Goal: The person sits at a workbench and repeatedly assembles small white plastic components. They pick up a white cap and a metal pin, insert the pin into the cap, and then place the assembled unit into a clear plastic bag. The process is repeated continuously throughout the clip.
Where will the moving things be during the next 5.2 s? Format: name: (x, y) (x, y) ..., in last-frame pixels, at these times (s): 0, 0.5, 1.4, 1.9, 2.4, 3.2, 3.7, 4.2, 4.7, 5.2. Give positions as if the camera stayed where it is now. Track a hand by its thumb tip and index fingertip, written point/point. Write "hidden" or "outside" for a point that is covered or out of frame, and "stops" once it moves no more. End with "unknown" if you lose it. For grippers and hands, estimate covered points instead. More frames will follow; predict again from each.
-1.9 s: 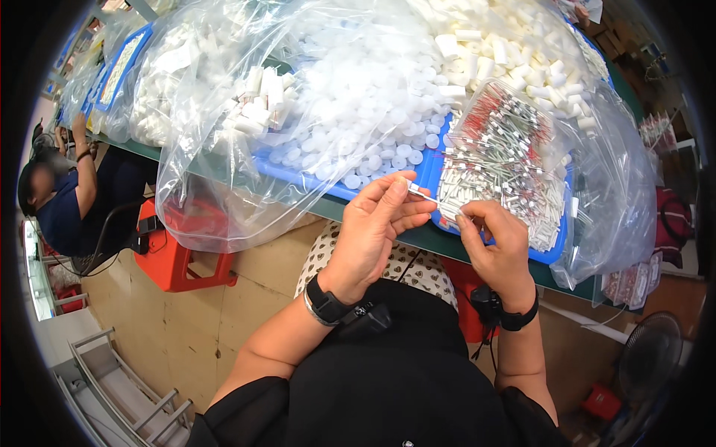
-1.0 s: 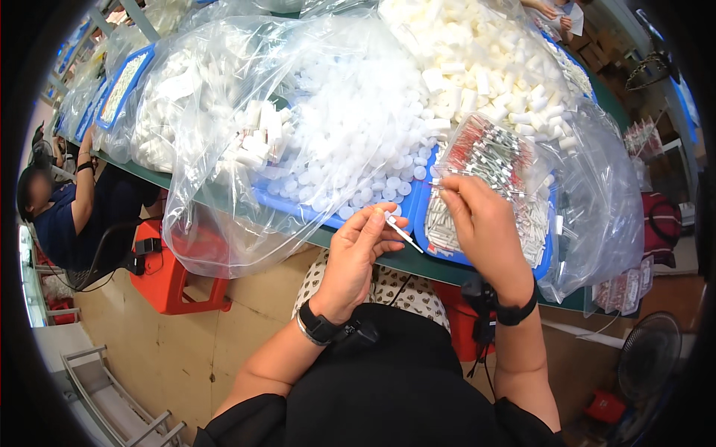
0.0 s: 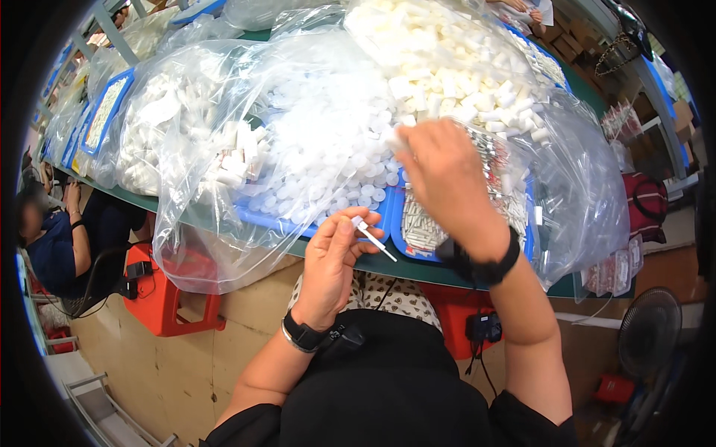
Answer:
wired metal pin with white cap: (369, 235) (400, 262) (414, 269) (402, 267) (397, 264) (399, 262) (395, 263) (398, 262) (403, 264) (409, 257)
white foam cylinder: (396, 143) (409, 254) (413, 268) (406, 268) (399, 265) (402, 264) (398, 263) (402, 263) (406, 266) (411, 258)
left hand: (342, 218)/(365, 211) (387, 246)/(399, 239) (413, 262)/(416, 246) (406, 254)/(412, 261) (395, 251)/(399, 257) (396, 245)/(405, 256) (392, 246)/(399, 255) (397, 247)/(405, 254) (399, 247)/(408, 256) (402, 244)/(414, 249)
right hand: (411, 155)/(411, 146) (413, 261)/(401, 254) (464, 251)/(459, 248) (543, 201)/(545, 197) (557, 200)/(562, 193) (562, 180)/(577, 180) (564, 186)/(568, 168) (561, 224)/(564, 214) (549, 195)/(559, 187) (505, 240)/(512, 215)

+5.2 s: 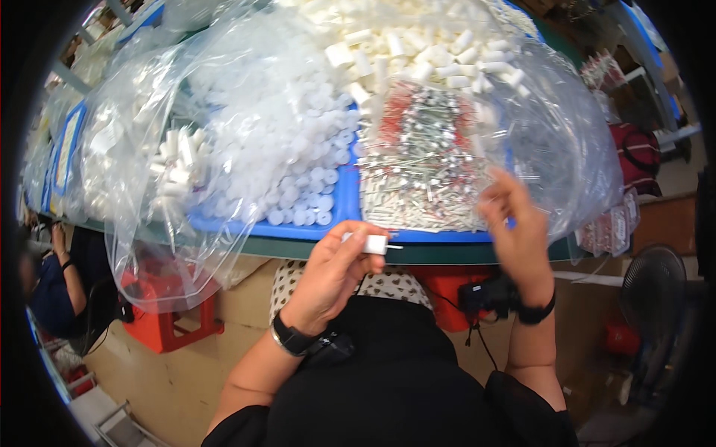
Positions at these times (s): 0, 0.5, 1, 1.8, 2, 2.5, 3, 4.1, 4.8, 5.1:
wired metal pin with white cap: (369, 242) (356, 248) (370, 260) (358, 248) (358, 258) (355, 246) (351, 251) hidden hidden hidden
white foam cylinder: (373, 244) (362, 247) (373, 262) (368, 251) (363, 260) (362, 248) (354, 256) hidden hidden hidden
clear plastic tube: (490, 198) (389, 245) (378, 263) (373, 252) (366, 261) (366, 250) (356, 259) hidden hidden hidden
metal pin with red wire: hidden hidden hidden hidden hidden hidden hidden hidden (424, 179) (378, 232)
left hand: (359, 229)/(375, 232) (362, 241)/(367, 240) (356, 238)/(394, 220) (342, 229)/(381, 213) (341, 236)/(380, 222) (330, 232)/(371, 211) (332, 225)/(374, 215) (318, 223)/(321, 200) (333, 202)/(331, 184) (321, 213)/(353, 211)
right hand: (480, 209)/(486, 179) (385, 262)/(387, 236) (366, 270)/(366, 251) (366, 260)/(367, 237) (362, 263)/(363, 244) (355, 255)/(357, 241) (357, 244)/(345, 263) (419, 197)/(416, 182) (421, 188)/(428, 168) (389, 236)/(397, 229)

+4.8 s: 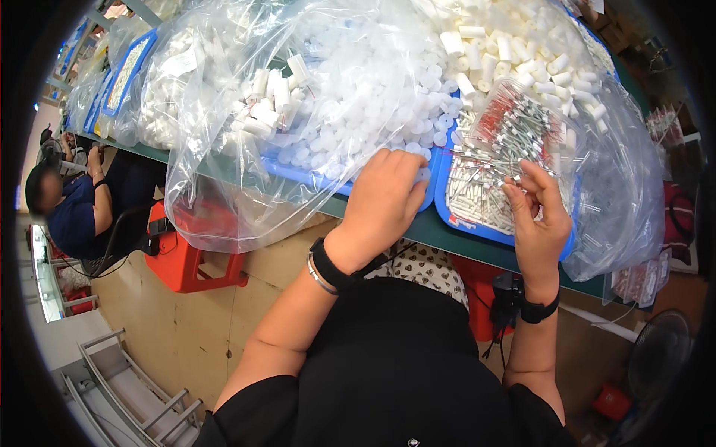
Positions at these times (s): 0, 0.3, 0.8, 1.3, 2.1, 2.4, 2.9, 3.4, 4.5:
round translucent white cap: hidden (430, 202) (433, 205) (435, 203) (450, 216) (450, 214) (423, 195) (412, 181) (430, 198)
metal pin with red wire: (512, 182) (462, 219) (459, 225) (463, 224) (456, 220) (455, 218) (439, 209) (430, 190) (446, 213)
left hand: (421, 180)/(425, 163) (414, 188)/(442, 194) (417, 196)/(435, 192) (420, 193)/(439, 191) (440, 215)/(459, 211) (440, 212)/(452, 207) (413, 191)/(426, 186) (402, 181)/(415, 171) (421, 193)/(437, 186)
right hand: (507, 190)/(519, 172) (471, 227)/(482, 222) (470, 231)/(478, 229) (472, 226)/(480, 227) (461, 224)/(466, 226) (455, 228)/(460, 224) (475, 205)/(472, 201) (473, 206)/(478, 203) (558, 201)/(556, 194)

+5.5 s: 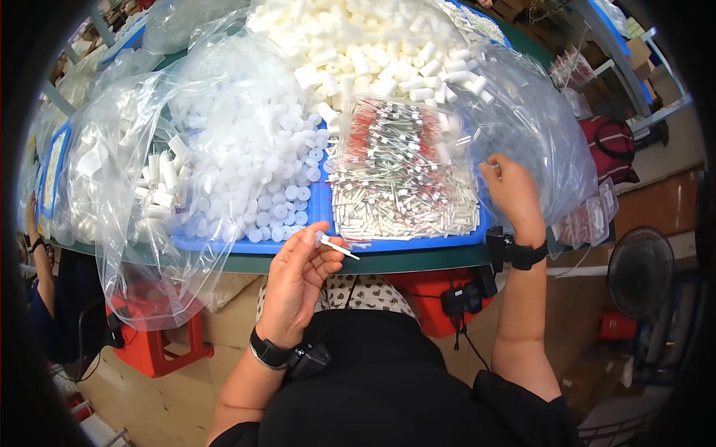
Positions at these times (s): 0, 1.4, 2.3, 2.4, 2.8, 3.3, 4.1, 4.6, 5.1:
round translucent white cap: hidden (337, 252) (350, 254) (348, 254) (335, 263) (328, 254) (341, 272) hidden hidden
white foam cylinder: hidden (358, 252) (361, 266) (359, 265) (355, 269) (352, 257) (353, 272) (345, 272) (338, 266)
clear plastic tube: hidden hidden hidden hidden hidden (387, 258) (359, 272) (350, 273) (342, 267)
right hand: (488, 167)/(494, 167) (367, 251)/(353, 242) (368, 267)/(371, 260) (369, 270)/(372, 261) (455, 194)/(463, 182) (403, 261)/(396, 237) (359, 277)/(349, 259) (343, 276)/(342, 258) (337, 270)/(337, 254)

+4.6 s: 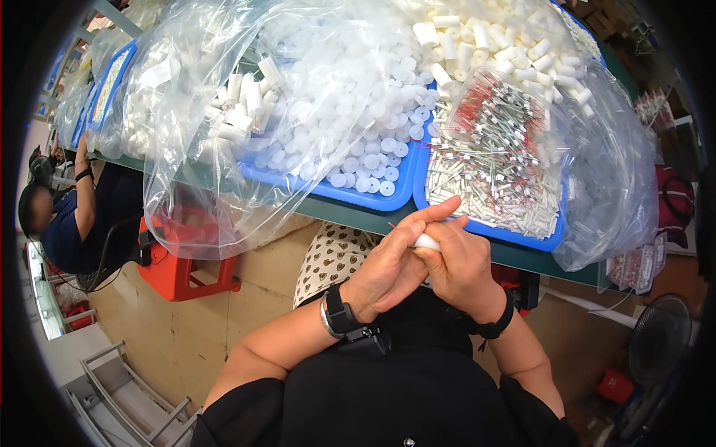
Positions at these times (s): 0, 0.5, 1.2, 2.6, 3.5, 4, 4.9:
white foam cylinder: (426, 242) (420, 235) (416, 220) (311, 115) hidden hidden hidden
clear plastic tube: (431, 245) (424, 237) (419, 225) (315, 114) hidden hidden hidden
large clear zip bag of white parts: (213, 114) (213, 114) (213, 114) (213, 114) (211, 127) (149, 139) (192, 128)
left hand: (423, 218)/(453, 201) (406, 206)/(445, 196) (387, 189)/(424, 176) (254, 107)/(332, 89) (192, 201)/(227, 168) (196, 163)/(224, 143) (161, 123)/(185, 87)
right hand: (422, 246)/(427, 228) (416, 239)/(422, 222) (428, 208)/(402, 218) (437, 216)/(431, 185) (329, 84)/(338, 105) outside unknown

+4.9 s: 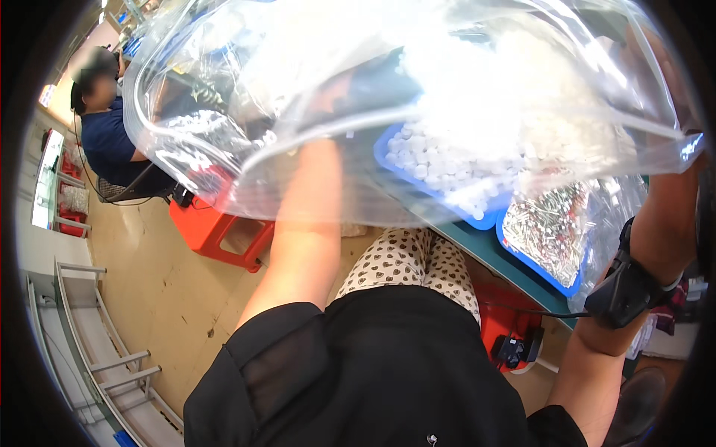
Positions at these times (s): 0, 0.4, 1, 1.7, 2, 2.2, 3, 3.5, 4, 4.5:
large clear zip bag of white parts: (324, 101) (321, 145) (334, 264) (420, 244) (418, 251) (417, 257) stops
left hand: (295, 81)/(325, 64) (242, 113)/(274, 88) (231, 244)/(254, 214) (357, 229)/(375, 239) (398, 242)/(399, 238) (385, 233)/(391, 228) (407, 183)/(406, 177) (381, 236)/(385, 240) (385, 223)/(385, 222) (360, 219)/(365, 218)

